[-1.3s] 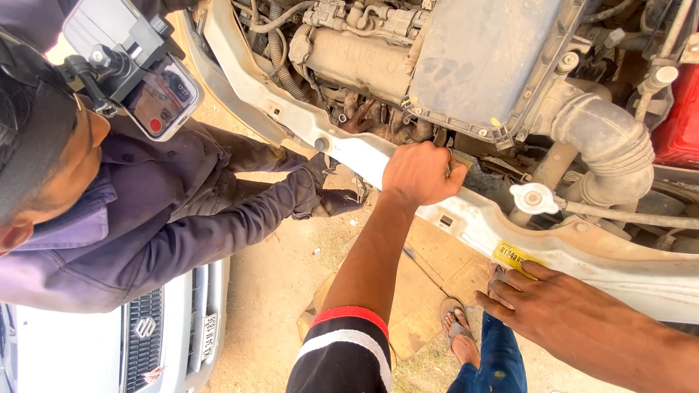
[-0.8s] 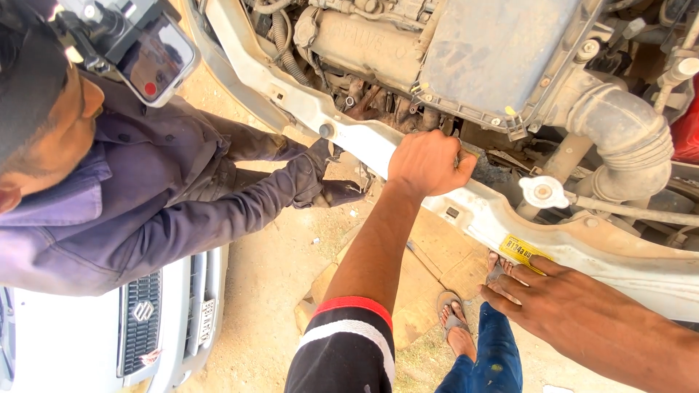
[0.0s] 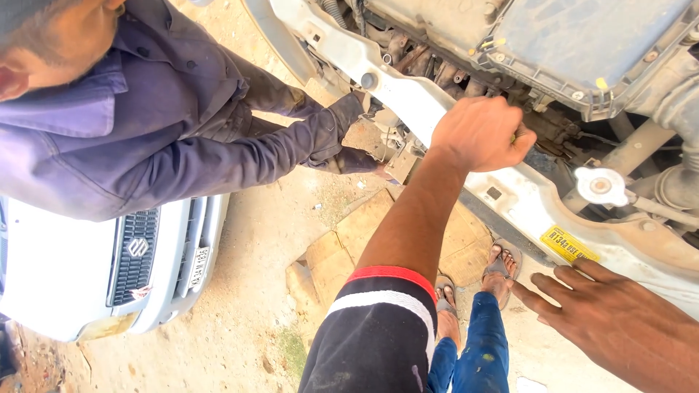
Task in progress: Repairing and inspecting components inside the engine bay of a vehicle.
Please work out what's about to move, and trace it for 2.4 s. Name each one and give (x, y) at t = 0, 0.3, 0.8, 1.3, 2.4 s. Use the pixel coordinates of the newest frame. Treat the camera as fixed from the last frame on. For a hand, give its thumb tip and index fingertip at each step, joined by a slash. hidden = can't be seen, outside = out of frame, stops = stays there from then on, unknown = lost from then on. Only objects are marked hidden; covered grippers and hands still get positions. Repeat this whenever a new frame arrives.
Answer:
left hand: (530, 133)/(498, 137) (525, 133)/(500, 137) (530, 129)/(514, 130) stops
right hand: (566, 323)/(523, 288) (555, 329)/(523, 291) (565, 330)/(535, 294) stops

